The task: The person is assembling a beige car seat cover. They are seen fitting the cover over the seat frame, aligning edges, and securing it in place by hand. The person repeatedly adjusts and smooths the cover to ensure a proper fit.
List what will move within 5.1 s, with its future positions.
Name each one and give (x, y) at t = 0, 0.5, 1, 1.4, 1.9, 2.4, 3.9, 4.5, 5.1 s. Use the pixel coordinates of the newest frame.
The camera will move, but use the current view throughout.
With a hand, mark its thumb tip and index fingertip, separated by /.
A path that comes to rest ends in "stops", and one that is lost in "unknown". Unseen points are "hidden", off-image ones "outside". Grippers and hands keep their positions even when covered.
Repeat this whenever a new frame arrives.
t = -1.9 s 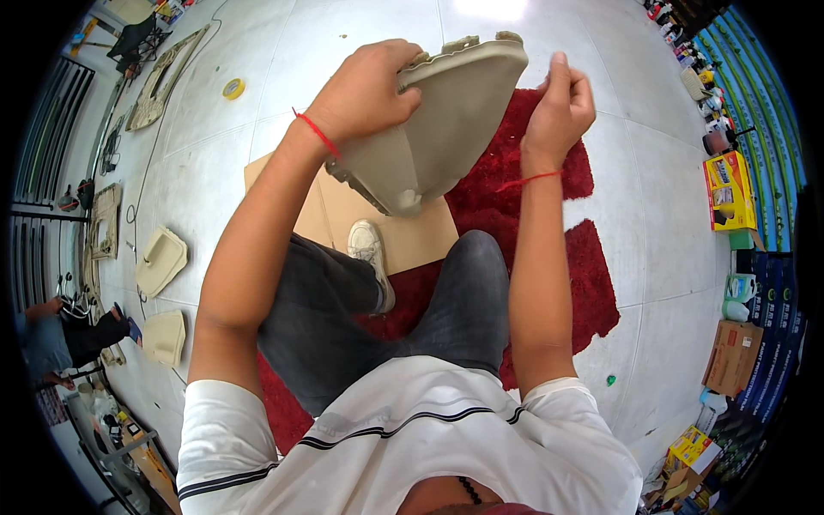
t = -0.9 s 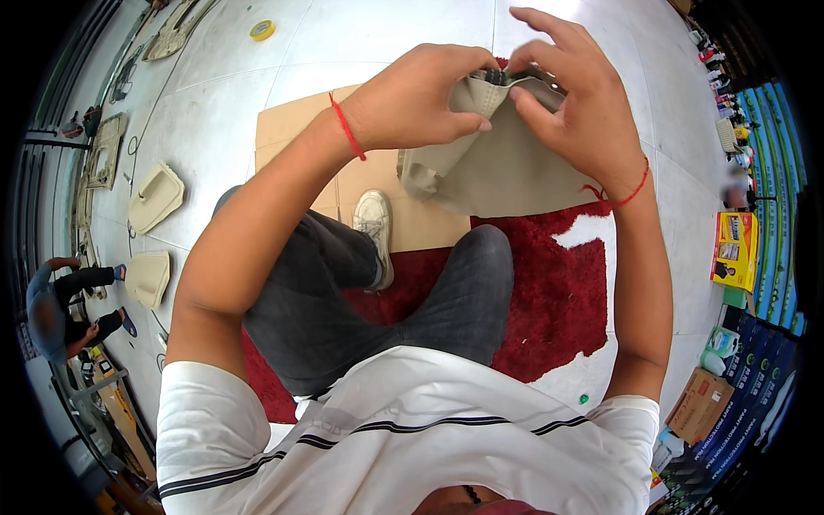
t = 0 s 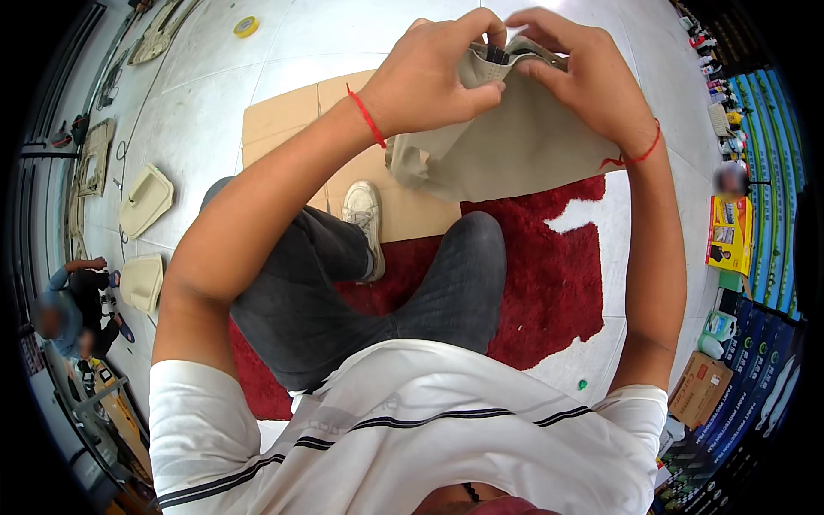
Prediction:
beige leather-covered car trim panel: (512, 135) (510, 133) (507, 132) (507, 136) (492, 130) (490, 131) (494, 125) (487, 122) (488, 117)
left hand: (502, 79)/(499, 43) (498, 50)/(476, 43) (497, 40)/(466, 42) (486, 71)/(483, 54) (468, 68)/(473, 53) (466, 60)/(471, 54) (465, 44)/(461, 51) (459, 34)/(446, 43) (467, 24)/(441, 36)
right hand: (524, 60)/(517, 39) (518, 36)/(512, 27) (515, 30)/(513, 24) (519, 46)/(519, 36) (507, 58)/(507, 42) (506, 61)/(505, 36) (490, 38)/(492, 31) (493, 29)/(476, 22) (486, 17)/(483, 12)

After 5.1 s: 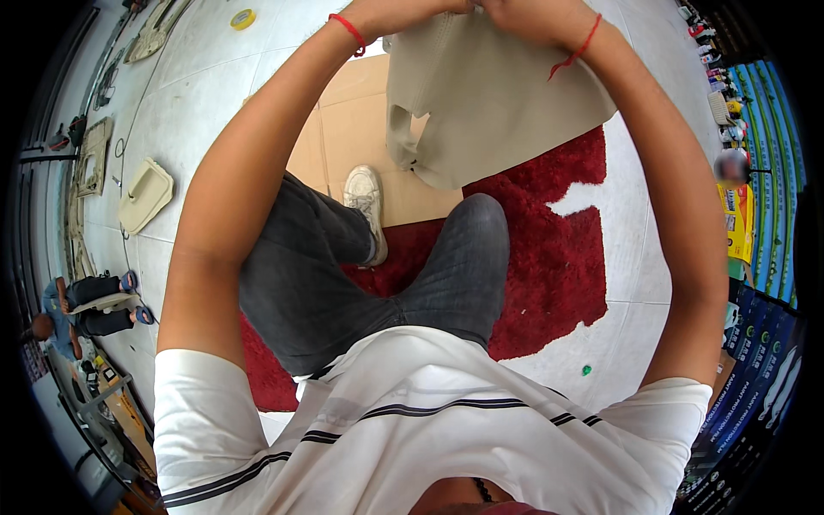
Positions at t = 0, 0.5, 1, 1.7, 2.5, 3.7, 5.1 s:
beige leather-covered car trim panel: (487, 93) (471, 73) (454, 45) (402, 21) (409, 89) (406, 104) (410, 93)
left hand: (463, 5)/(438, 17) outside outside outside (359, 101)/(368, 109) (362, 125)/(369, 125) (365, 97)/(369, 95)
right hand: outside outside outside outside (369, 96)/(380, 100) (363, 127)/(364, 111) (373, 98)/(377, 84)

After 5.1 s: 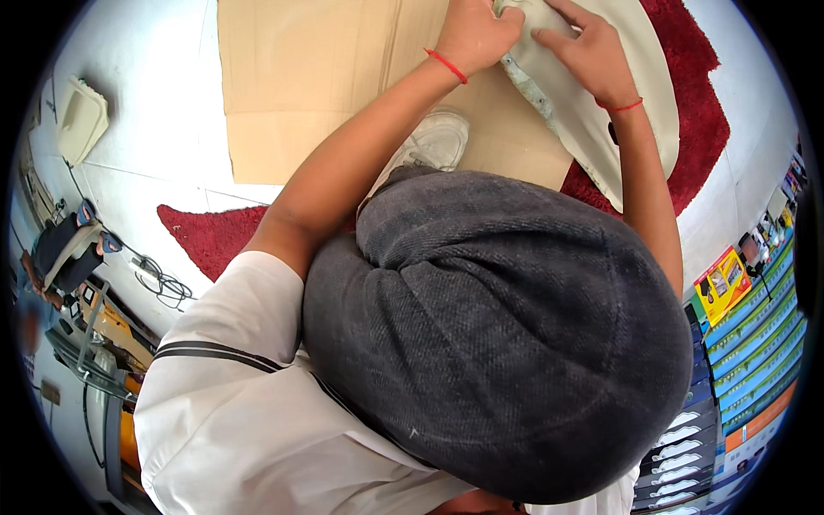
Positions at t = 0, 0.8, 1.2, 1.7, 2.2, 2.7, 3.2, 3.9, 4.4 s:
beige leather-covered car trim panel: (605, 71) (606, 65) (613, 68) (619, 68) (626, 73) (619, 76) (627, 82) (611, 78) (595, 96)
left hand: (512, 7)/(515, 2) (502, 12)/(505, 10) (530, 40)/(540, 33) (557, 31)/(573, 22) (548, 39)/(556, 38) (540, 33)/(545, 40) (549, 49)/(553, 28) (501, 16)/(510, 38) (482, 30)/(492, 45)
right hand: (539, 32)/outside (534, 27)/(526, 9) (557, 57)/(574, 17) (580, 64)/(605, 15) (567, 59)/(594, 11) (571, 82)/(597, 22) (572, 88)/(604, 36) (531, 45)/(542, 48) (501, 41)/(525, 49)

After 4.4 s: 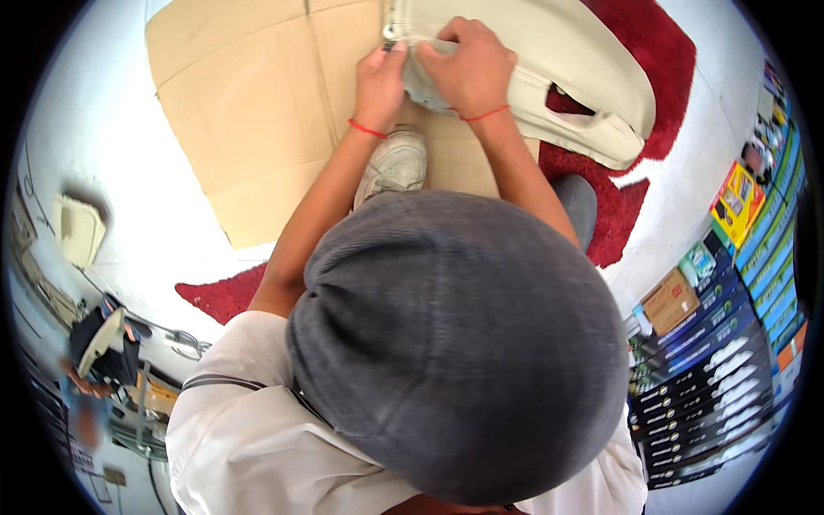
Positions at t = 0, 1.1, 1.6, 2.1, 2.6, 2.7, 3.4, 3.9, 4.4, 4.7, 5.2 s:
beige leather-covered car trim panel: (534, 62) (509, 1) (540, 30) (532, 68) (520, 53) (535, 42) (614, 55) (612, 58) (613, 64) (607, 67) (594, 67)
left hand: (401, 39)/(417, 50) (434, 20)/(439, 35) (442, 26)/(446, 41) (403, 29)/(410, 36) (399, 36)/(418, 52) (402, 25)/(426, 50) (474, 24)/(465, 60) (472, 39)/(486, 51) (463, 68)/(466, 92) (456, 81)/(455, 103) (454, 75)/(460, 103)
right hand: (422, 43)/(449, 41) (508, 49)/(511, 26) (487, 37)/(494, 17) (521, 128)/(566, 103) (495, 122)/(570, 97) (523, 130)/(593, 112) (506, 36)/(528, 61) (494, 22)/(518, 55) (498, 79)/(533, 104) (495, 91)/(527, 114) (482, 103)/(519, 127)

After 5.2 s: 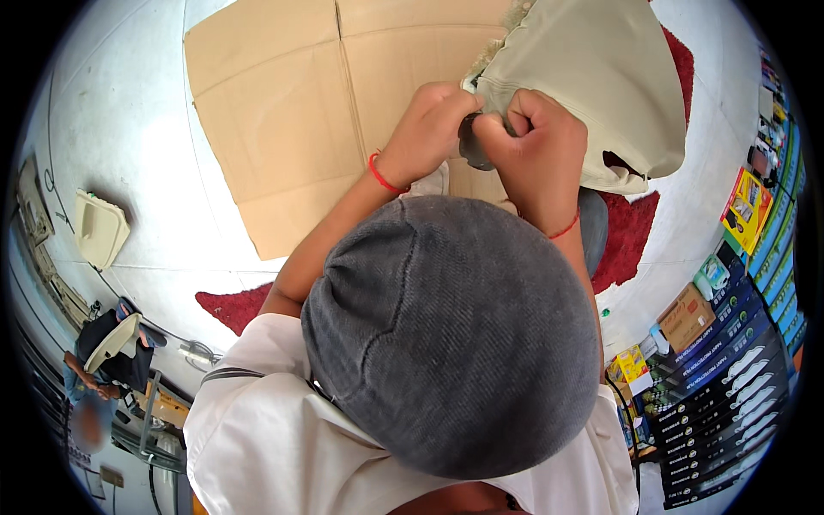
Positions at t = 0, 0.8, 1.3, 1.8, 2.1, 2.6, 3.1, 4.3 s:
beige leather-covered car trim panel: (592, 85) (588, 97) (561, 80) (538, 79) (538, 82) (541, 80) (533, 73) (544, 76)
left hand: (473, 98)/(479, 123) (479, 92)/(483, 112) (430, 69)/(439, 84) (420, 38)/(411, 70) (383, 6)/(375, 1) (407, 81)/(411, 62) (409, 77)/(409, 55) (423, 30)/(417, 2)
right hand: (498, 122)/(530, 141) (494, 124)/(523, 124) (455, 97)/(466, 100) (457, 158)/(457, 140) (543, 185)/(541, 177) (556, 139)/(561, 129) (530, 139)/(541, 124) (514, 131)/(537, 117)

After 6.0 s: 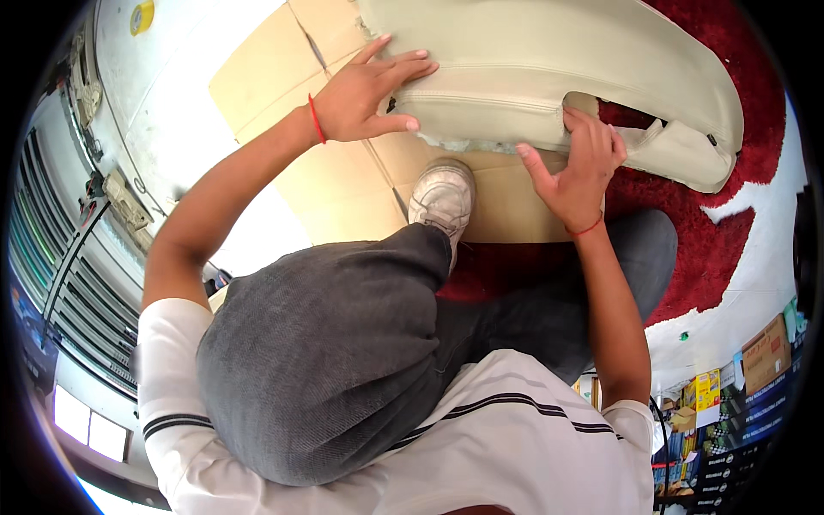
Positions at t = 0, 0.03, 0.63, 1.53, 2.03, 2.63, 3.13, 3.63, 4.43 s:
beige leather-covered car trim panel: (554, 67) (558, 66) (559, 66) (576, 68) (548, 69) (535, 65) (534, 66) (525, 62) (527, 72)
left hand: (416, 129)/(433, 64) (421, 128)/(438, 62) (426, 136)/(445, 62) (683, 178)/(675, 107) (397, 119)/(396, 78) (420, 83)/(385, 97) (421, 9)/outside (452, 67)/(451, 12) (431, 73)/(443, 21)
right hand: (523, 149)/(564, 118) (522, 149)/(564, 117) (511, 145)/(560, 111) (502, 151)/(549, 108) (506, 153)/(554, 118) (514, 146)/(559, 108) outside (527, 7)/outside outside

